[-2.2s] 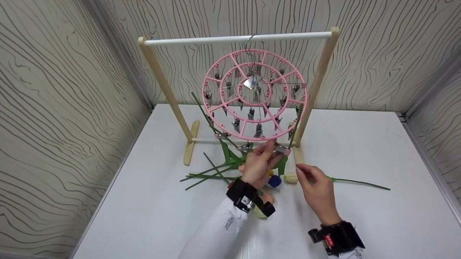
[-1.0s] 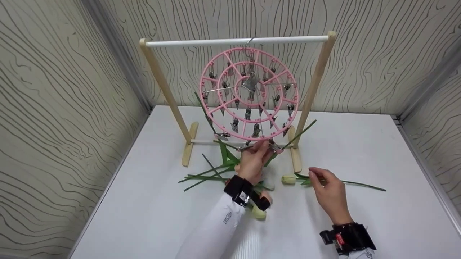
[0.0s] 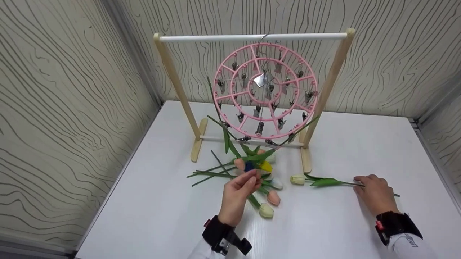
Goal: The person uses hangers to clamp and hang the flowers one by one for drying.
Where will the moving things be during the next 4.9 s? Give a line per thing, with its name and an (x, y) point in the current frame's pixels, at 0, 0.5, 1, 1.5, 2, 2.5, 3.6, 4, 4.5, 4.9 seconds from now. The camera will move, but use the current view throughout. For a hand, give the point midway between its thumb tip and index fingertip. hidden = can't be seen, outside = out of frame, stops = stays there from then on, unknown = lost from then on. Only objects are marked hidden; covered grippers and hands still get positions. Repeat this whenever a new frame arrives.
cream tulip: (333, 182) (329, 185) (336, 177) (306, 183) (274, 195) (274, 195) (267, 188) (270, 180) (266, 167) (264, 162)
left hand: (262, 181) (267, 195) (272, 196) (285, 197) (290, 194) (291, 198) (282, 188) (284, 179) (277, 162) (275, 155)
right hand: (358, 190) (360, 197) (374, 192) (367, 185) (326, 194) (304, 197) (312, 134) (299, 139) (300, 146) (297, 149)

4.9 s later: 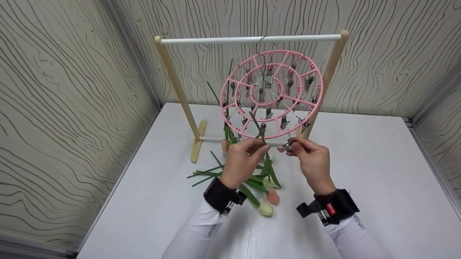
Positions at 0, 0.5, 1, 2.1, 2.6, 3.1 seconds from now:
right hand: (295, 147) (291, 148) (289, 149) (287, 150) (296, 157) (311, 163)

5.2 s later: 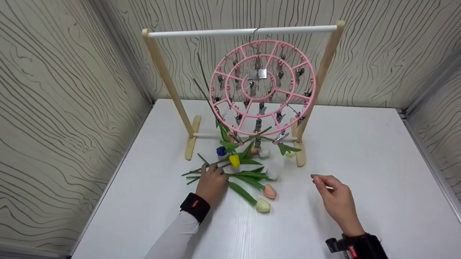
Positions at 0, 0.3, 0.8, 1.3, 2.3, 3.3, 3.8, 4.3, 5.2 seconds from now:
cream tulip: (233, 185) (236, 181) (261, 185) (278, 185) (278, 181) (272, 180) (267, 176) (254, 154) (255, 137)
left hand: (231, 182) (234, 184) (261, 187) (281, 191) (282, 184) (275, 181) (269, 177) (258, 155) (262, 139)
right hand: (318, 183) (310, 186) (289, 199) (293, 197) (320, 156) (308, 132) (286, 133) (271, 140) (278, 139)

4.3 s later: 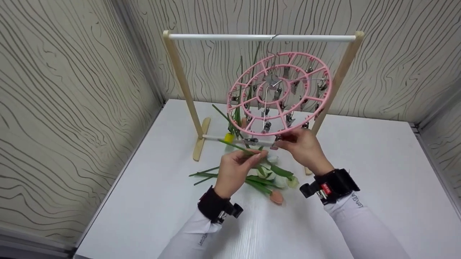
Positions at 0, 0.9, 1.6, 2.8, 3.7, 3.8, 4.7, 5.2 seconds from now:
cream tulip: (264, 159) (267, 144) (274, 143) (271, 145) (263, 144) (262, 145) (314, 145) (314, 145)
left hand: (268, 161) (273, 144) (280, 139) (276, 141) (266, 147) (266, 149) (244, 185) (242, 187)
right hand: (282, 146) (289, 146) (288, 146) (300, 152) (286, 179) (285, 180) (303, 196) (312, 203)

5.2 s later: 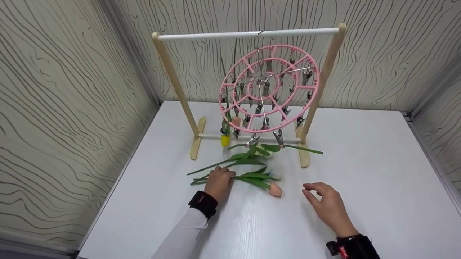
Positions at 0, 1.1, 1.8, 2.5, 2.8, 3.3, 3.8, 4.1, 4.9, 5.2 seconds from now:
light blue tulip: (241, 177) (250, 181) (268, 186) (281, 182) (278, 187) (268, 184) (266, 183) (266, 183) (260, 180) (255, 176)
left hand: (239, 183) (248, 185) (273, 190) (283, 194) (282, 191) (271, 186) (270, 185) (269, 184) (262, 182) (259, 177)
right hand: (308, 194) (298, 195) (282, 199) (292, 197) (299, 199) (336, 142) (314, 109) (310, 107) (304, 128) (296, 138)

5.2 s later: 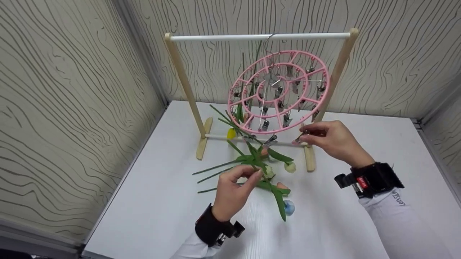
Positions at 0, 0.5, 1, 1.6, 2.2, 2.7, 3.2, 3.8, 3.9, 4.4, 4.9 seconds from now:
light blue tulip: (264, 178) (262, 150) (266, 145) (270, 140) (275, 138) (282, 138) (290, 137) (303, 134) stops
left hand: (267, 180) (266, 153) (269, 144) (277, 139) (281, 136) (282, 138) (286, 138) (277, 148) (273, 156) (248, 187) (240, 191)
right hand: (305, 142) (293, 146) (287, 146) (286, 146) (285, 144) (290, 141) (298, 141) (315, 144) (319, 148) (325, 184) (328, 201)

